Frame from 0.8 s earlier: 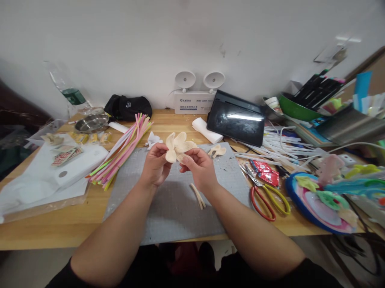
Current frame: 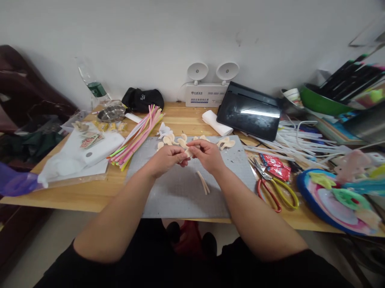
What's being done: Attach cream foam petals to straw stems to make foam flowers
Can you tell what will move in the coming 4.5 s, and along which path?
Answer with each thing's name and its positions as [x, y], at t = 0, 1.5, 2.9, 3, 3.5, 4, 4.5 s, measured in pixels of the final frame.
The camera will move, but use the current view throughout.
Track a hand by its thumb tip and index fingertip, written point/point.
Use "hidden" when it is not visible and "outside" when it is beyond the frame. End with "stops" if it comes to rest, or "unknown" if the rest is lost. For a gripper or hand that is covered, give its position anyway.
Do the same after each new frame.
cream petal cluster: [186, 151] [193, 152] [196, 149] [195, 148] [193, 149] [189, 143] [188, 144]
right hand: [190, 147]/[187, 146] [188, 152]/[191, 157] [186, 149]/[192, 159] [187, 149]/[192, 158] [194, 143]/[195, 155] [195, 146]/[196, 148] [194, 146]/[193, 145]

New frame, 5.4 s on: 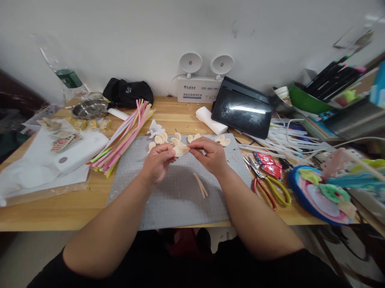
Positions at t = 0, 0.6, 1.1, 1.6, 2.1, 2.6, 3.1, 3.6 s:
cream petal cluster: [180, 150] [163, 145] [141, 153] [121, 163] stops
bundle of cream stems: hidden hidden hidden hidden [227, 136] [154, 145] [165, 165] [175, 186]
left hand: [175, 152]/[173, 159] [163, 139]/[165, 144] [140, 162]/[141, 163] [121, 174]/[119, 172] [156, 209]/[157, 179] [168, 207]/[180, 205] [175, 216]/[185, 215] [183, 231]/[185, 233]
right hand: [190, 150]/[186, 148] [289, 252]/[277, 174] unknown

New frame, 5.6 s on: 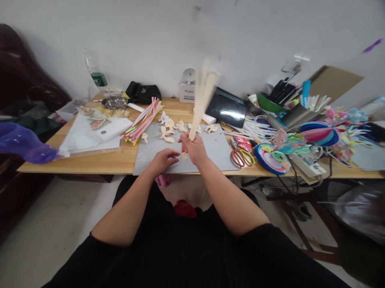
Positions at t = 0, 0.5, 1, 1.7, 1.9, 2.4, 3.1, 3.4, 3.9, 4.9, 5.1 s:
bundle of cream stems: [199, 112] [200, 121] [203, 129] [179, 128] [175, 105] [185, 112] [179, 119] [180, 121] [185, 141] [195, 140] [195, 140]
left hand: [178, 160]/[180, 155] [185, 161]/[184, 151] [174, 140]/[172, 141] [167, 95]/[171, 115] [186, 76]/[180, 100] [205, 94]/[193, 105] [192, 113]/[187, 126] [193, 117]/[187, 131] [182, 114]/[183, 128] [195, 130]/[204, 127] [197, 133]/[207, 131]
right hand: [181, 137]/[179, 144] [182, 138]/[181, 146] [227, 109]/[221, 116] [212, 124]/[210, 129] [194, 133]/[199, 120] [175, 140]/[175, 146] [173, 149]/[174, 155] [177, 153]/[176, 148] [189, 155]/[184, 145] [195, 151]/[189, 151] [194, 153]/[188, 159]

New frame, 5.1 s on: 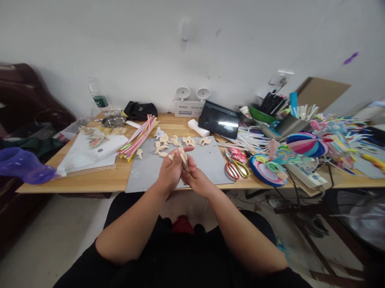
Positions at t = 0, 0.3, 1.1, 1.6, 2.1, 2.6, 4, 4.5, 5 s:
bundle of cream stems: [182, 158] [180, 162] [195, 169] [201, 173] [194, 161] [186, 158] [186, 168] [184, 172] [185, 172]
red and yellow scissors: [235, 167] [235, 167] [235, 167] [235, 167] [232, 164] [235, 161] [208, 187] [206, 194] [205, 193]
left hand: [181, 151]/[192, 149] [184, 159]/[184, 161] [196, 177]/[191, 176] [202, 177]/[198, 188] [195, 167]/[194, 178] [187, 164]/[187, 174] [185, 173]/[183, 179] [183, 174]/[178, 180] [183, 174]/[179, 179]
right hand: [182, 170]/[177, 175] [181, 176]/[182, 184] [199, 173]/[198, 171] [200, 147]/[195, 150] [232, 165]/[234, 161] [232, 164]/[236, 156] [223, 186]/[197, 181] [199, 192]/[195, 190] [196, 191]/[195, 191]

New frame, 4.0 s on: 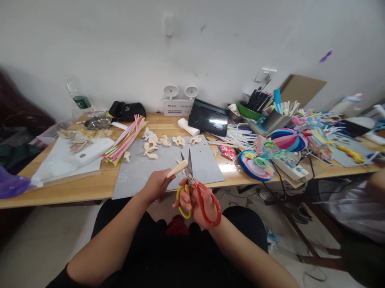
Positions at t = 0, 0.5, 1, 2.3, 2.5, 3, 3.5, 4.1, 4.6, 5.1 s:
bundle of cream stems: [174, 170] [172, 174] [173, 174] [162, 151] [171, 150] [166, 137] [161, 126] stops
red and yellow scissors: [195, 190] [194, 197] [194, 196] [224, 164] [229, 165] stops
short cream stem: hidden hidden hidden hidden hidden [180, 134] [192, 131] [178, 138] [174, 140] [173, 140]
left hand: [174, 176]/[173, 181] [172, 177]/[168, 183] [173, 176]/[169, 182] [166, 155]/[167, 161] [175, 155]/[175, 161] [170, 137]/[170, 144] [164, 124]/[163, 124] [173, 134]/[173, 135] [173, 135]/[172, 139] [170, 134]/[171, 138]
right hand: [209, 189]/[184, 185] [186, 195]/[184, 194] [185, 194]/[184, 194] [225, 164]/[226, 158] [208, 156]/[206, 154] [179, 135]/[180, 139] [190, 131]/[191, 133] [181, 136]/[181, 137] [178, 141]/[174, 140] [175, 143]/[172, 141]

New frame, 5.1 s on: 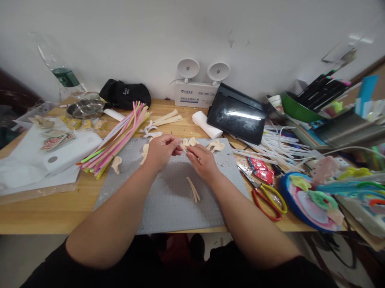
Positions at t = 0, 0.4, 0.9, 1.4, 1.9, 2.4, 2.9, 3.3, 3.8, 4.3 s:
short cream stem: [183, 148] [183, 147] [183, 146] [184, 150] [184, 150] [188, 176] [186, 187] stops
short cream stem: hidden hidden hidden hidden hidden hidden hidden [157, 107] [179, 124] [181, 141]
left hand: [181, 140]/[181, 145] [181, 139]/[183, 146] [180, 141]/[179, 144] [179, 139]/[178, 143] [178, 139]/[177, 144] [183, 164]/[183, 167] [182, 158]/[185, 160] [180, 151]/[183, 155] [171, 134]/[176, 136] [176, 138]/[174, 141]
right hand: [188, 154]/[183, 149] [187, 153]/[183, 147] [190, 152]/[183, 147] [186, 154]/[187, 156] [187, 154]/[189, 158] [189, 141]/[188, 143] [166, 122]/[166, 122] [163, 112]/[164, 114] [179, 125]/[182, 127] [187, 138]/[182, 143]

